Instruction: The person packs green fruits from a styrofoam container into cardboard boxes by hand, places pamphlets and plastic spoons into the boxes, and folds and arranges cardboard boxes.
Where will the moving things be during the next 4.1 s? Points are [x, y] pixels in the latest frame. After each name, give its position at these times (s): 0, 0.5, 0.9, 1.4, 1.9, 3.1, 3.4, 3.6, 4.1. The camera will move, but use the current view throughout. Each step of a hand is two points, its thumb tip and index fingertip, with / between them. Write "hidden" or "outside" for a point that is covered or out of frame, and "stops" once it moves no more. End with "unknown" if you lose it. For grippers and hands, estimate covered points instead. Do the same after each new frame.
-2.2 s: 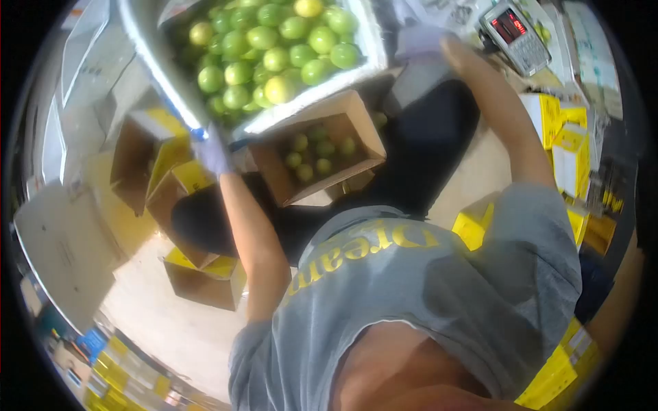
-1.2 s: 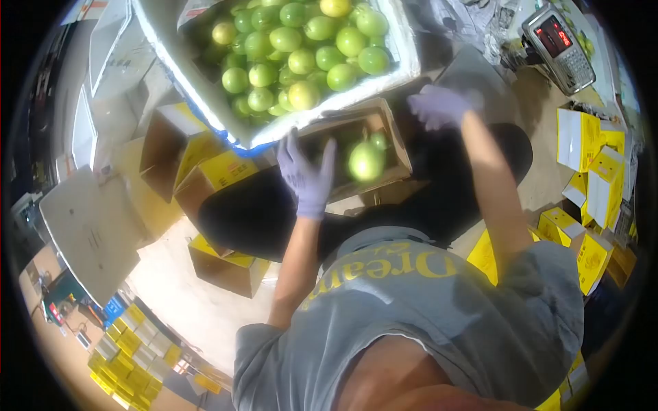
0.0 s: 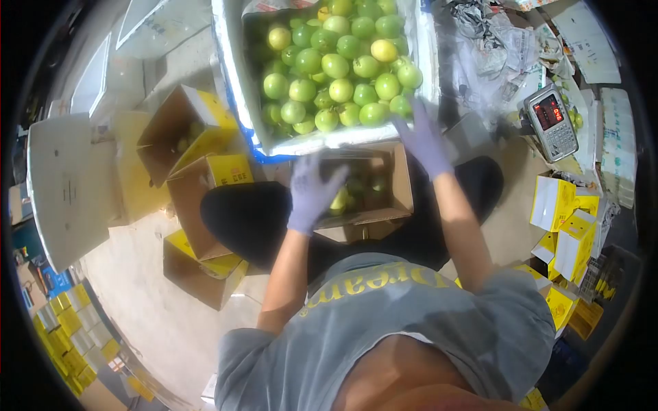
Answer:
handful of green fruits: hidden [343, 77] [336, 87] [344, 172] [354, 175] hidden hidden hidden hidden
handful of green fruits: hidden hidden hidden hidden [350, 111] [338, 119] [343, 127] [344, 117] [351, 179]
left hand: [340, 170]/[322, 149] [302, 56]/[288, 55] [295, 67]/[304, 63] [354, 181]/[350, 176] [296, 102]/[272, 102] [293, 98]/[300, 101] [324, 99]/[323, 90] [342, 136]/[331, 113] [309, 88]/[284, 87]
right hand: [394, 116]/[409, 95] [360, 37]/[364, 39] [346, 63]/[341, 58] [369, 196]/[367, 180] [390, 91]/[400, 88] [367, 82]/[359, 90] [327, 86]/[320, 97] [345, 129]/[343, 126] [330, 71]/[345, 53]

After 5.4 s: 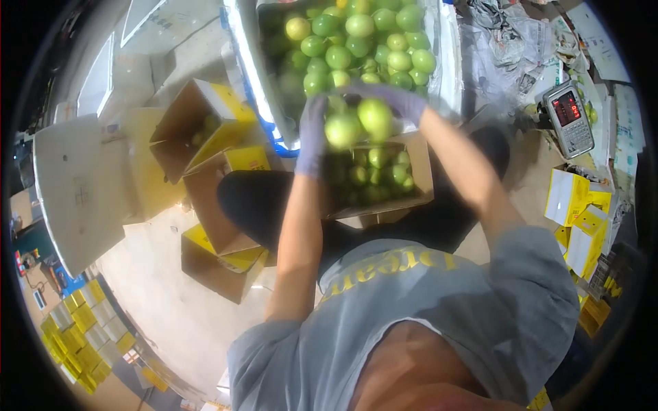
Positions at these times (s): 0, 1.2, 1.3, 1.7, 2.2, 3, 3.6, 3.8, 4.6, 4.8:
yellow cardboard box of green fruit: [376, 179] [376, 179] [376, 179] [373, 184] [493, 173] [492, 167] stops
yellow cardboard box of plastic spoons: [221, 197] [221, 197] [221, 197] [221, 197] [221, 197] [221, 197] [221, 197] [234, 193] [233, 198] [223, 216]
wrapped plastic spoons: hidden hidden hidden hidden hidden hidden hidden hidden [219, 183] [202, 206]
handful of green fruits: [358, 123] [386, 168] [386, 168] hidden hidden hidden hidden hidden hidden hidden
round green fruit: hidden hidden hidden hidden hidden [520, 159] [506, 154] [526, 135] hidden hidden
left hand: [323, 99]/[326, 94] [340, 102]/[311, 83] [330, 112]/[301, 91] [330, 197]/[317, 200] [454, 191]/[440, 190] [421, 194]/[410, 185] [258, 230]/[250, 225] [227, 194]/[224, 193] [220, 200]/[217, 198] [211, 222]/[208, 215]
right hand: [350, 98]/[333, 92] [363, 113]/[375, 87] [383, 116]/[398, 91] [426, 185]/[430, 184] [528, 194]/[529, 191] [502, 174]/[516, 166] [499, 173]/[514, 158] [513, 136]/[533, 124] [264, 177]/[255, 148] [202, 222]/[207, 192]

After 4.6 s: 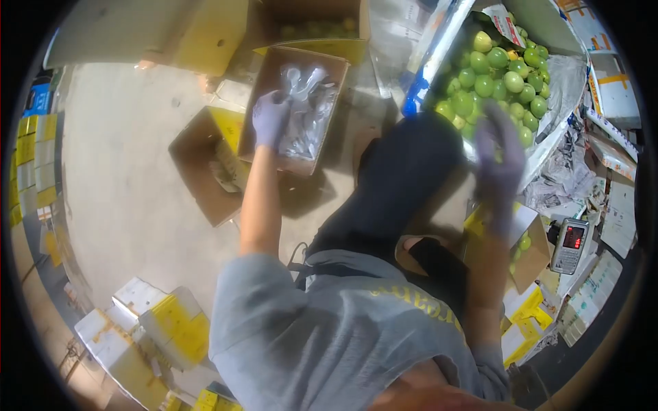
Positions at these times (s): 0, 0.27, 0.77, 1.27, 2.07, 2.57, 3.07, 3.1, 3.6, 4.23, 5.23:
yellow cardboard box of green fruit: [511, 245] [511, 245] [511, 245] [511, 245] [511, 245] [511, 245] [511, 245] [511, 245] [511, 245] [511, 245] [508, 369]
wrapped plastic spoons: [301, 84] [307, 88] [309, 91] [335, 98] [369, 133] [315, 165] [301, 158] [301, 158] [291, 164] [553, 271] hidden
fruit pamphlet: hidden hidden hidden hidden [214, 150] [264, 147] [257, 151] [256, 152] [254, 156] [561, 268] hidden
left hand: [289, 101]/[283, 97] [292, 113]/[288, 103] [232, 156]/[226, 157] [244, 155]/[230, 152] [199, 171]/[198, 173] [254, 176]/[246, 172] [229, 181]/[234, 177] [227, 183]/[232, 178] [235, 192]/[235, 183] [234, 154]/[210, 147] [513, 159]/[510, 137]
right hand: [477, 131]/[489, 105] [308, 103]/[331, 80] [303, 112]/[306, 107] [325, 120]/[335, 102] [352, 139]/[356, 130] [291, 179]/[295, 150] [277, 178]/[279, 165] [274, 180]/[277, 166] [267, 179]/[270, 168] [548, 270]/[551, 269] [516, 386]/[513, 379]

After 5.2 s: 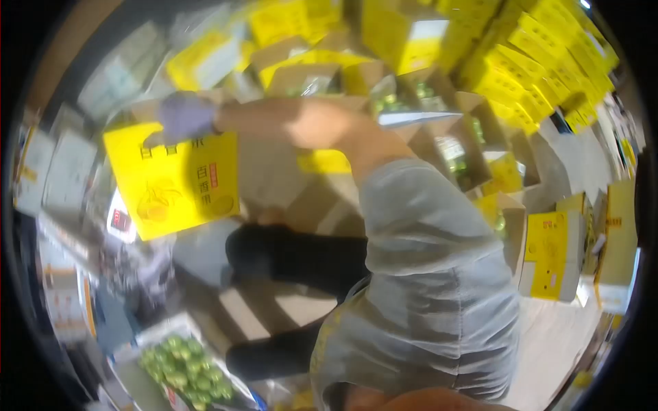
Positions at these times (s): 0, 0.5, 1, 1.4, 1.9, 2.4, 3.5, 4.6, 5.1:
yellow cardboard box of green fruit: [175, 170] [365, 101] [460, 88] [460, 88] [460, 88] [460, 88] [460, 88] hidden hidden
empty yellow cardboard box: [194, 114] [194, 114] [194, 114] [194, 114] [194, 114] [191, 113] [178, 108] [190, 110] [186, 150]
empty yellow cardboard box: [207, 61] [207, 61] [207, 61] [207, 61] [207, 61] [207, 61] [207, 61] hidden [189, 95]

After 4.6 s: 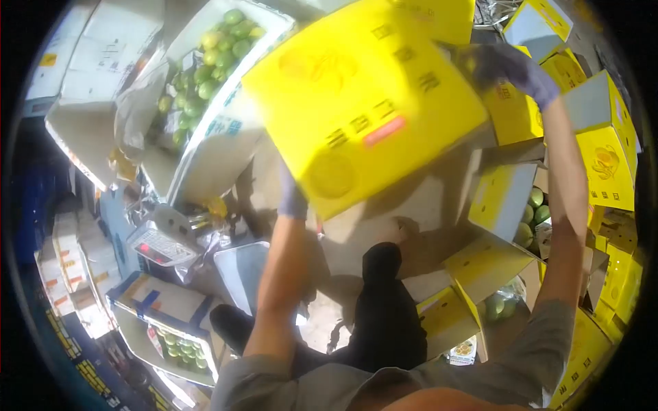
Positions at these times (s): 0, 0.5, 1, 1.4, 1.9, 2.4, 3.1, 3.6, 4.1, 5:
empty yellow cardboard box: [365, 103] [302, 204] [281, 237] [296, 251] stops
empty yellow cardboard box: hidden [406, 91] [360, 182] stops
empty yellow cardboard box: [440, 17] [440, 17] [440, 17] outside [260, 76] [161, 170] [154, 164] [136, 166] [173, 137] [201, 159]
empty yellow cardboard box: [511, 103] [504, 94] [504, 94] [504, 94] [504, 94] [483, 83] [445, 236] stops
green plastic strip: hidden hidden hidden hidden [398, 33] [312, 128] [293, 108] [399, 15] [400, 23] [401, 34]
left hand: [285, 143]/[293, 132] [261, 242]/[264, 230] [269, 256]/[241, 237] [287, 182]/[260, 150] [225, 170]/[229, 164] [160, 273]/[155, 261] [179, 260]/[158, 251] [157, 258]/[147, 248] [184, 240]/[170, 228] [195, 245]/[190, 234]
right hand: [485, 59]/[470, 56] [357, 141]/[364, 127] [403, 28]/[417, 27] [431, 13]/[440, 18] [489, 109]/[504, 84] [522, 97]/[522, 98] [309, 181]/[286, 118] outside outside [402, 52]/[409, 52]

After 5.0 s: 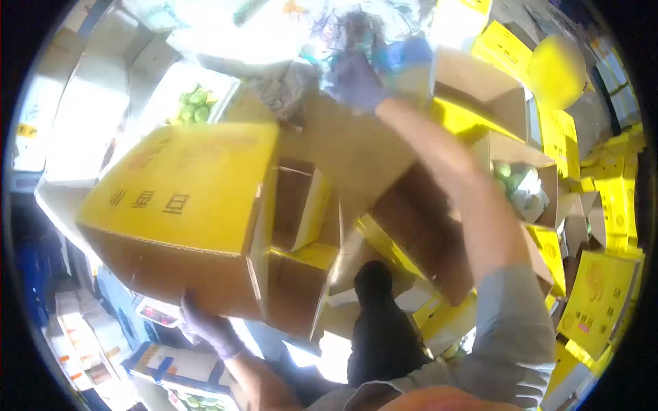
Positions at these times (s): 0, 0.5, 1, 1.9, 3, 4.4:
empty yellow cardboard box: [185, 221] [206, 226] [218, 218] [218, 218] hidden hidden
empty yellow cardboard box: [478, 98] [478, 98] [478, 98] [465, 92] [524, 270] outside
green plastic strip: [331, 70] [301, 89] [272, 89] [253, 89] hidden hidden
left hand: [194, 296]/[187, 288] [128, 260]/[97, 250] [229, 90]/[215, 106] [219, 105]/[235, 76] unknown
right hand: [336, 85]/[343, 84] [308, 118]/[309, 104] [280, 83]/[271, 78] [465, 100]/[467, 81] [553, 278]/[557, 242] outside

